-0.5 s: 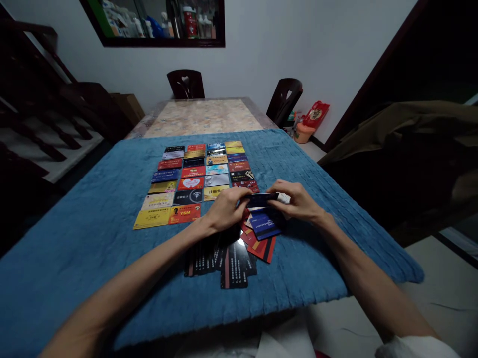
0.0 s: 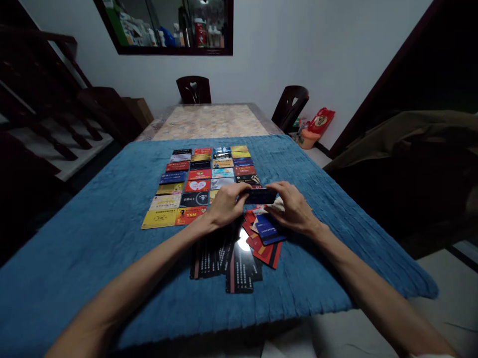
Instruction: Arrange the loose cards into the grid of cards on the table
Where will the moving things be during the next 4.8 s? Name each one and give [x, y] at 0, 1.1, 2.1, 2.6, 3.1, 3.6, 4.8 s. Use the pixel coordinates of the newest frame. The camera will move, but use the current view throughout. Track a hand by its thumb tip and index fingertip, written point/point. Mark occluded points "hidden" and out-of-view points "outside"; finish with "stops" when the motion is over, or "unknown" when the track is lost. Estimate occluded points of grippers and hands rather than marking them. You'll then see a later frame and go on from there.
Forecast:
dark blue card with pale lettering: [261, 196] [226, 194] [170, 173] [169, 179] stops
left hand: [246, 194]/[253, 191] [213, 200]/[224, 184] [165, 182]/[172, 172] [163, 187]/[169, 181] [165, 186]/[171, 181] [166, 183]/[171, 181] [197, 210]/[199, 209]
right hand: [266, 204]/[263, 187] [240, 200]/[235, 184] [182, 181]/[183, 169] [178, 185]/[181, 178] [178, 184]/[182, 179] [181, 183]/[182, 178] [212, 199]/[210, 196]

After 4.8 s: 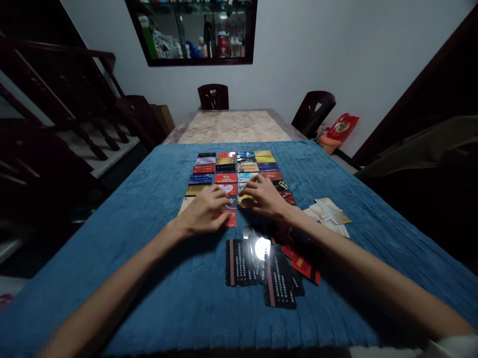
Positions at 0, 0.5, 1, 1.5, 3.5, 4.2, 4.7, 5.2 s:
black card with white text: hidden hidden hidden [244, 262] [224, 263] [228, 240] [229, 230] [230, 225]
left hand: [230, 212]/[231, 211] [250, 285]/[247, 250] [244, 286]/[248, 250] [217, 272]/[248, 259] unknown
right hand: [242, 201]/[238, 198] [250, 240]/[243, 231] [247, 250]/[240, 236] [254, 248]/[240, 234] [232, 275]/[230, 251] [240, 242]/[232, 243] [247, 229]/[237, 221] [241, 235]/[235, 217]

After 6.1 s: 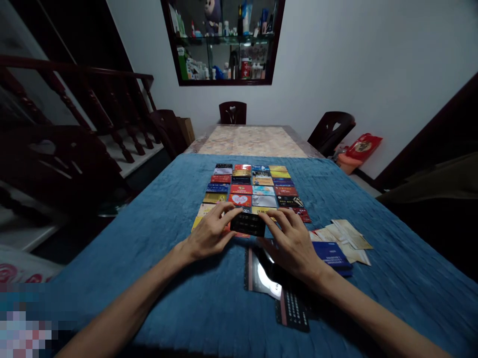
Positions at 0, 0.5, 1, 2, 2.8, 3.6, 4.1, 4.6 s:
black card with white text: [247, 224] [243, 203] [231, 170] [225, 161] stops
left hand: [234, 230]/[246, 210] [231, 210]/[241, 191] [220, 177]/[229, 165] [218, 166]/[222, 163] [216, 169]/[219, 170] [218, 160]/[221, 158] [237, 170]/[241, 170] [267, 194]/[276, 190]
right hand: [262, 231]/[257, 214] [255, 211]/[252, 196] [240, 179]/[238, 166] [232, 166]/[231, 162] [231, 168]/[230, 166] [235, 165]/[232, 162] [246, 171]/[241, 169] [278, 192]/[272, 192]

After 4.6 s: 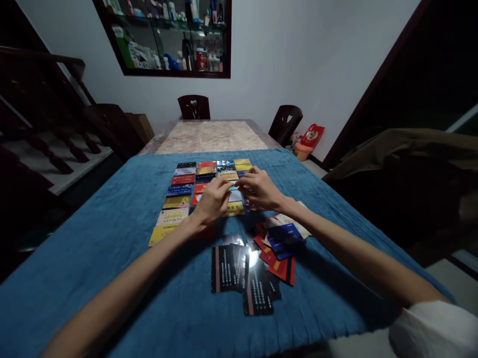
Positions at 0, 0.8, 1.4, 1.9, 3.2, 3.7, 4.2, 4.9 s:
dark blue card with pale lettering: [285, 237] [282, 242] [284, 239] [284, 230] [269, 218] [270, 215] [271, 214] [231, 210]
left hand: [228, 191]/[237, 187] [288, 268]/[277, 244] [281, 256]/[273, 245] [271, 234]/[269, 237] [251, 213]/[259, 211] [251, 214]/[262, 207] [252, 218]/[263, 203] [213, 217]/[224, 198]
right hand: [238, 188]/[234, 189] [279, 224]/[274, 222] [285, 253]/[274, 230] [286, 233]/[280, 232] [277, 224]/[271, 207] [281, 217]/[276, 206] [280, 218]/[276, 202] [243, 214]/[235, 198]

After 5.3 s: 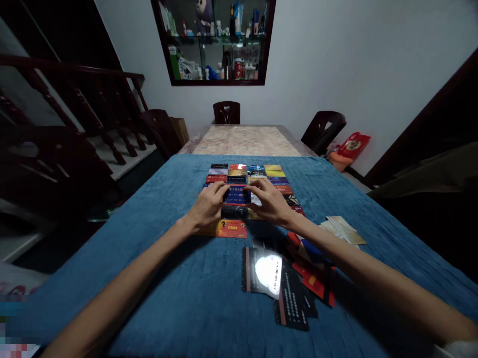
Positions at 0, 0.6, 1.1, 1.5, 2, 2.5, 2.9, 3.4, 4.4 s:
dark blue card with pale lettering: [237, 195] [212, 185] [211, 187] [211, 187] [211, 188] [212, 188] [219, 185] stops
left hand: [220, 203]/[231, 188] [201, 192]/[209, 185] [202, 194]/[209, 189] [202, 193]/[209, 190] [202, 193]/[208, 190] [201, 192]/[207, 189] [200, 185]/[205, 182] [222, 184]/[228, 184] [305, 214]/[312, 216]
right hand: [247, 203]/[242, 190] [221, 192]/[220, 185] [220, 194]/[220, 189] [221, 194]/[221, 190] [222, 193]/[221, 190] [222, 193]/[222, 187] [242, 184]/[239, 184] [283, 189]/[281, 192] [334, 222]/[344, 226]

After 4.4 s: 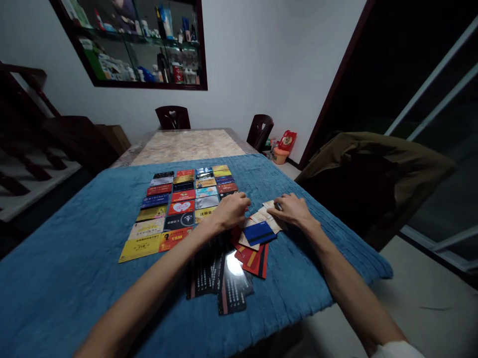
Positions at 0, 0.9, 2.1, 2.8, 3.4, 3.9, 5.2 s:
black card with pale gold back: [275, 210] [259, 208] [260, 206] [257, 203] [258, 202] [258, 203] [239, 182]
left hand: [243, 209]/[249, 210] [248, 215]/[257, 214] [247, 212]/[256, 208] [245, 205]/[255, 202] [244, 209]/[256, 197] [246, 209]/[257, 198] [232, 191]/[238, 174]
right hand: [268, 209]/[276, 210] [258, 215]/[255, 213] [269, 205]/[263, 207] [265, 205]/[257, 202] [269, 203]/[262, 195] [265, 211]/[261, 197] [249, 189]/[244, 174]

